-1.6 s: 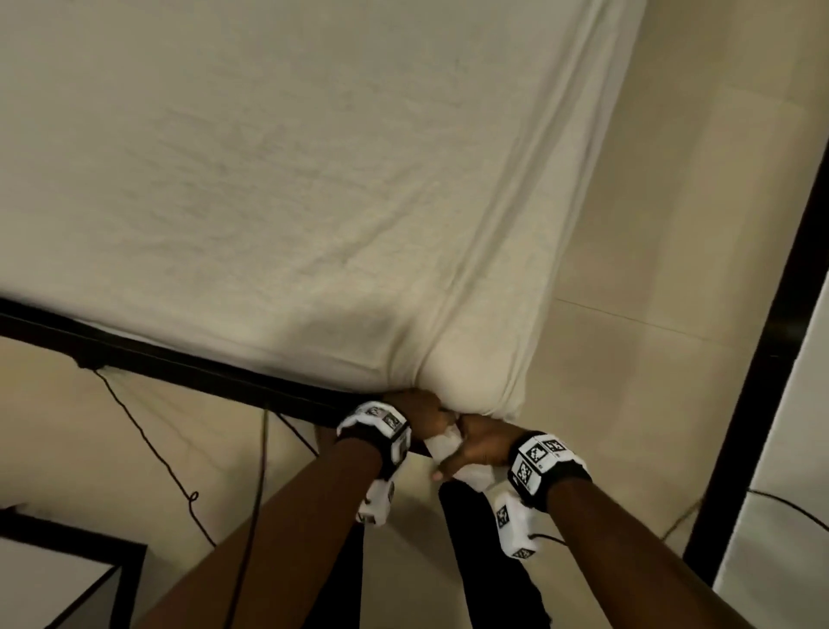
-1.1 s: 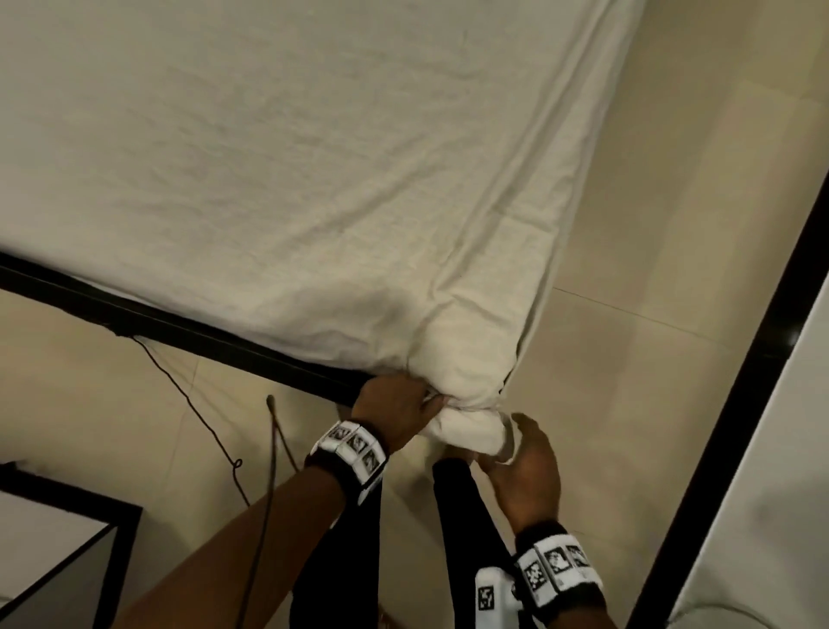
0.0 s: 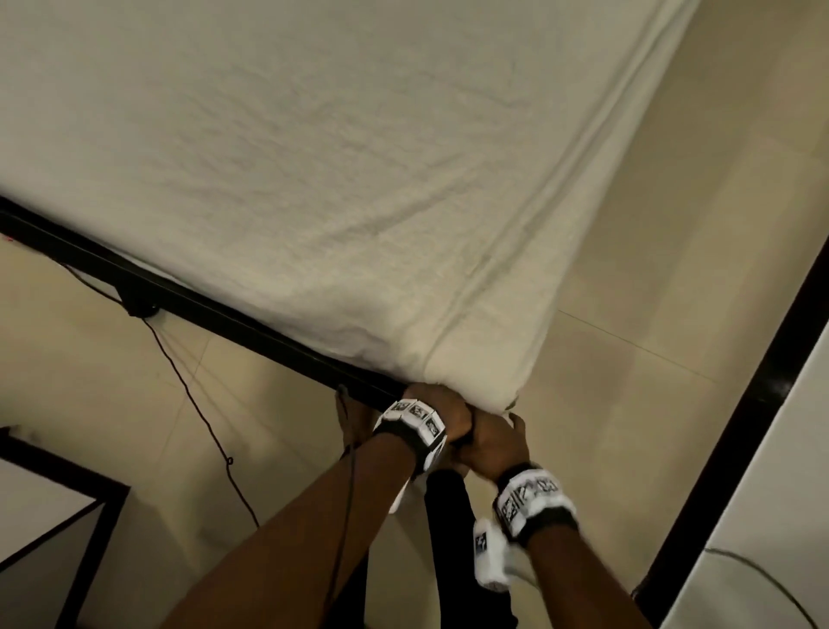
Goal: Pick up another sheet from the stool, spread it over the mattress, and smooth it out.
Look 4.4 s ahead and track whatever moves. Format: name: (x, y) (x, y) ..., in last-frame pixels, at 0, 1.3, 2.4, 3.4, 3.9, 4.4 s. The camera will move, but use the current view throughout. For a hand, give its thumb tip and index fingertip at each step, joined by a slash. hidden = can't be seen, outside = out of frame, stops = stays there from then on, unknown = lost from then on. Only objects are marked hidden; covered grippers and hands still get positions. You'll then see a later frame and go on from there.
white bed sheet: (337, 149) (362, 158) (346, 152) (372, 137) (404, 177) (393, 179)
left hand: (452, 426)/(444, 433) (503, 469)/(495, 446) (449, 409)/(406, 407) (481, 369)/(484, 400) unknown
right hand: (452, 457)/(455, 423) (515, 394)/(514, 394) (451, 411)/(461, 421) (518, 405)/(528, 388) (521, 379)/(514, 367) (526, 381)/(532, 388)

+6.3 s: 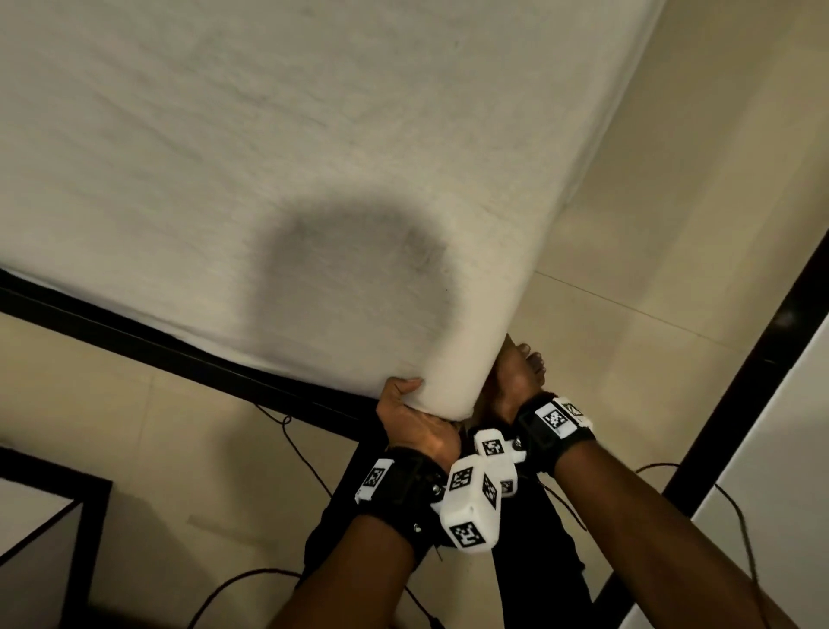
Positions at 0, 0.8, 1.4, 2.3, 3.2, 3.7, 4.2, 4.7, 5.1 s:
white bed sheet: (311, 169) (317, 165) (319, 112) outside outside stops
left hand: (424, 376)/(437, 362) (430, 369)/(442, 382) (444, 351)/(450, 357) (460, 378)/(445, 392) unknown
right hand: (505, 345)/(510, 347) (490, 346)/(458, 366) (540, 271)/(509, 276) (535, 311)/(527, 329) unknown

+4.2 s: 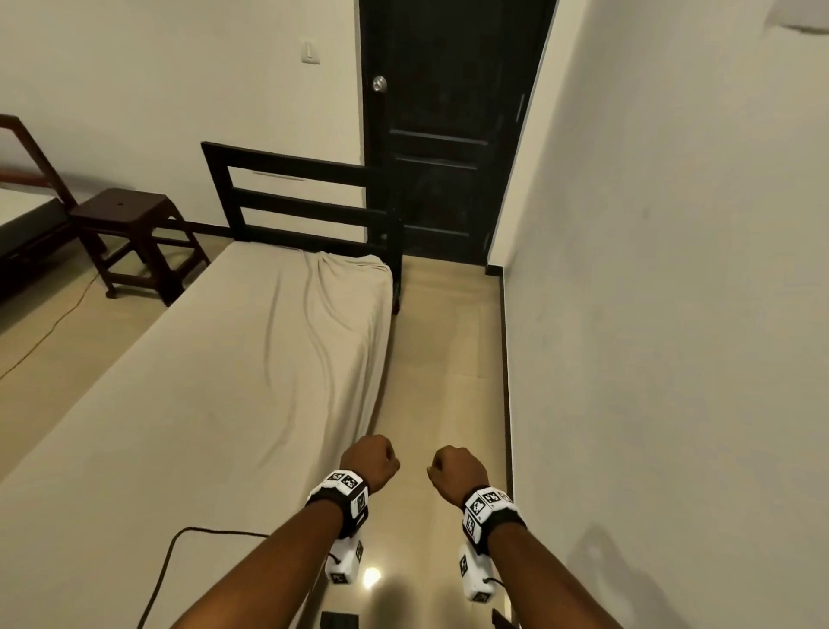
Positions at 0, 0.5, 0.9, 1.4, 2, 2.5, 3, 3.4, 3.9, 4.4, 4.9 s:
white bed sheet: (220, 421) (220, 421) (220, 421) (220, 421) (220, 421) (293, 281) (296, 283) (300, 281) (302, 277) (305, 265) (305, 267)
left hand: (396, 459)/(391, 461) (399, 334)/(397, 334) (385, 277)/(384, 278) (384, 252)/(384, 255) (366, 254)/(364, 257) (371, 285)/(357, 292) (379, 284)/(379, 289) (382, 286)/(382, 291) (369, 279)/(369, 281) (377, 257)/(375, 255) (367, 263)/(363, 257)
right hand: (428, 467)/(436, 470) (430, 329)/(431, 336) (413, 276)/(415, 282) (411, 245)/(412, 251) (391, 244)/(394, 245) (375, 270)/(380, 267) (391, 272)/(387, 270) (391, 271)/(392, 271) (382, 268)/(385, 268) (389, 250)/(390, 255) (396, 253)/(397, 256)

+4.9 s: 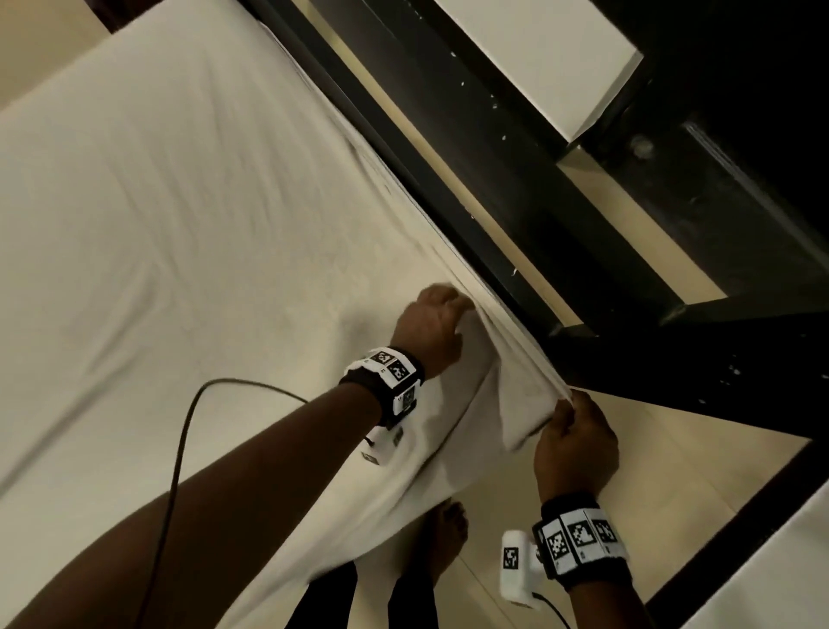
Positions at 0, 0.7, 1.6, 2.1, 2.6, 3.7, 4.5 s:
white bed sheet: (214, 285) (224, 237) (235, 248) (245, 242) (233, 245) (242, 226) (291, 340)
left hand: (459, 335)/(469, 299) (482, 301)/(489, 268) (499, 317)/(496, 255) (494, 339)/(500, 264) (497, 335)/(493, 258) (446, 248)/(445, 214) (478, 418)/(470, 345)
right hand: (566, 406)/(564, 397) (476, 391)/(480, 368) (501, 373)/(527, 379) (540, 388)/(551, 394) (528, 388)/(556, 404) (430, 306)/(481, 290) (517, 374)/(514, 386)

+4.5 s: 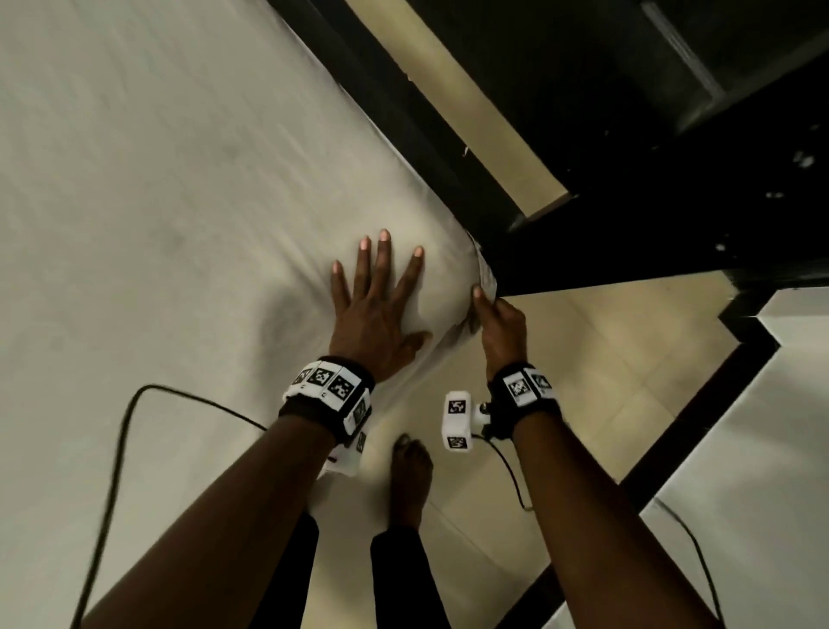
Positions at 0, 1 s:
white bed sheet: (181, 259) (190, 294)
left hand: (430, 339)/(416, 252) (375, 401)/(400, 392)
right hand: (473, 288)/(469, 305) (467, 326)/(479, 296)

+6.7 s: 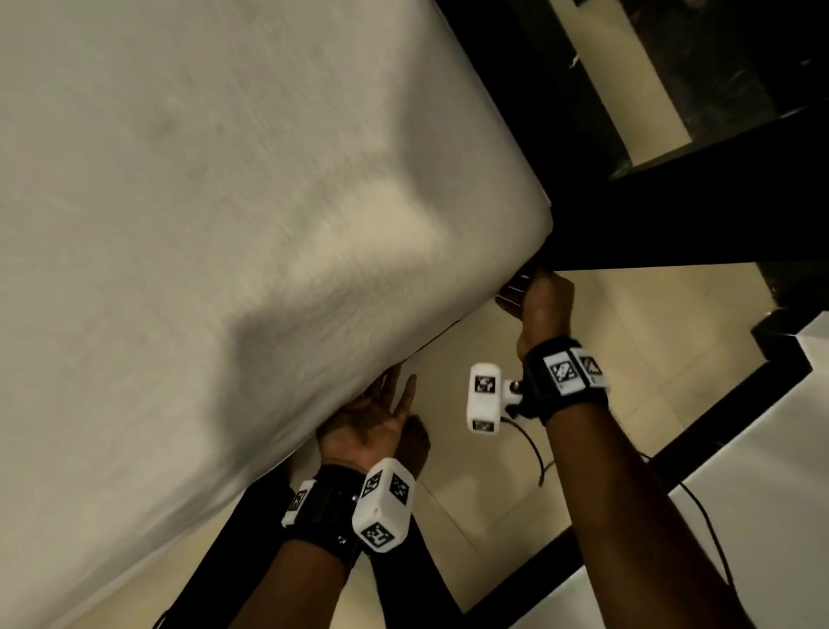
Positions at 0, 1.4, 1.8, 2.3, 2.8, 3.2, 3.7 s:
white bed sheet: (214, 220) (101, 334) outside outside outside outside outside
left hand: (367, 399)/(375, 370) (207, 535)/(214, 536) (154, 558)/(187, 531) (169, 547)/(193, 557) (86, 598)/(117, 582) outside outside
right hand: (522, 271)/(506, 262) (316, 441)/(313, 450) (283, 450)/(303, 458) (281, 462)/(280, 484) (207, 596)/(236, 586) (128, 538)/(119, 586) (114, 577)/(123, 618)

